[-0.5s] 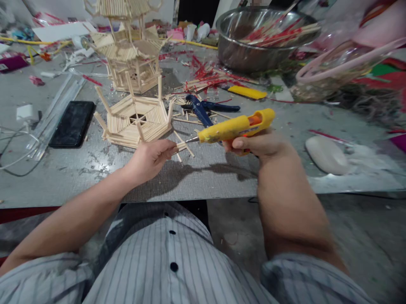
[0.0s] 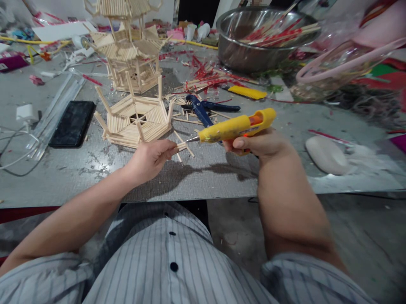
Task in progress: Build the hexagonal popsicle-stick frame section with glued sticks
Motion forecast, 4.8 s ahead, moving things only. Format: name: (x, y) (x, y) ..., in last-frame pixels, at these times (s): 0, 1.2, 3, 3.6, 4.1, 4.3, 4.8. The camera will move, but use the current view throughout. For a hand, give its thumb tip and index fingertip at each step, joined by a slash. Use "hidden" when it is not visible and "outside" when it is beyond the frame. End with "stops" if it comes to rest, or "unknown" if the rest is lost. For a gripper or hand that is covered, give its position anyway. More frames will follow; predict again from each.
yellow hot glue gun: (240, 127) (240, 128) hidden (274, 130) stops
short wooden stick piece: (181, 146) (179, 146) (173, 137) (169, 130) (169, 135) (168, 133) (151, 142)
left hand: (176, 149)/(174, 157) (173, 148)/(171, 157) (174, 143)/(171, 151) (170, 137)/(171, 145) (169, 141)/(173, 148) (174, 147)/(172, 160) (130, 124)/(134, 125)

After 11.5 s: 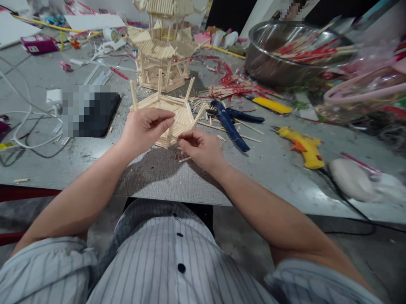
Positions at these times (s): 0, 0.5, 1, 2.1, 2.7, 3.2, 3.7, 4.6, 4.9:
left hand: (171, 122)/(174, 120) (171, 112)/(168, 120) (148, 105)/(146, 127) (160, 111)/(152, 129) (152, 111)/(150, 128) (157, 110)/(150, 128) (154, 113)/(150, 125) (221, 188)/(216, 187) (228, 187)/(223, 187)
right hand: (177, 142)/(177, 142) (182, 137)/(182, 142) (202, 121)/(205, 128) (185, 141)/(188, 147) (189, 138)/(188, 140) (188, 135)/(198, 148) (234, 99)/(234, 103) (223, 134)/(222, 135) (224, 134)/(221, 137)

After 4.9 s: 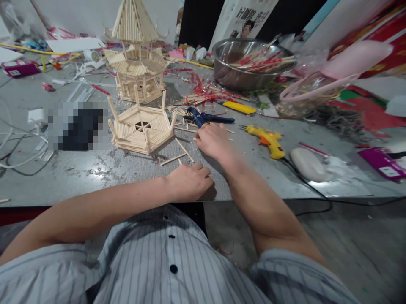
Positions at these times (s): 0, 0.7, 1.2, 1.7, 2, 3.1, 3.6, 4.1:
yellow hot glue gun: (268, 139) (268, 139) (268, 139) (266, 139) (276, 114) (238, 122) (235, 122) (232, 122)
short wooden stick piece: hidden (199, 132) (194, 142) (193, 141) (193, 139) (194, 144) (197, 146) (222, 169)
left hand: (206, 185)/(203, 185) (196, 148)/(196, 140) (195, 144)/(194, 151) (192, 146)/(192, 151) (192, 145)/(192, 151) (194, 148)/(191, 153) (196, 151)/(195, 156) (211, 172)/(210, 171)
right hand: (200, 138)/(199, 140) (194, 133)/(197, 132) (212, 133)/(211, 129) (265, 148)/(272, 148) (266, 131)/(271, 128) (224, 139)/(227, 132) (221, 140)/(223, 132) (218, 139)/(221, 134)

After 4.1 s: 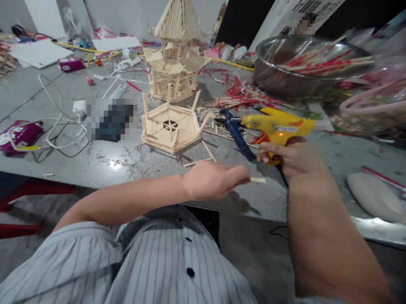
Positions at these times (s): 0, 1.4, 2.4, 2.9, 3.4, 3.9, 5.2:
yellow hot glue gun: (278, 128) (276, 129) (275, 129) (275, 130) (274, 129) (274, 128) (275, 144)
short wooden stick piece: (257, 180) (102, 106) (100, 108) (105, 110) (114, 105) hidden (212, 156)
left hand: (242, 181)/(240, 179) (105, 111)/(104, 112) (102, 115)/(101, 117) (105, 116)/(106, 118) (113, 110)/(114, 113) unknown
right hand: (256, 146)/(259, 140) (255, 146)/(259, 138) (254, 146)/(258, 139) (253, 148)/(258, 138) (253, 146)/(255, 139) (254, 145)/(255, 141) (268, 157)/(258, 159)

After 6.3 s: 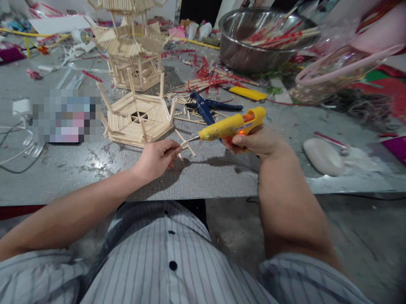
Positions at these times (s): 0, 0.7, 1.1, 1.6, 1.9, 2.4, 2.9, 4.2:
yellow hot glue gun: (236, 126) (236, 126) (236, 125) (235, 125) (236, 124) (236, 124) (236, 124) (278, 121)
right hand: (229, 140)/(226, 140) (229, 141)/(226, 140) (231, 141)/(227, 141) (230, 140)/(225, 141) (231, 139)/(226, 140) (231, 140)/(225, 140) (231, 141)/(227, 140) (266, 115)/(298, 123)

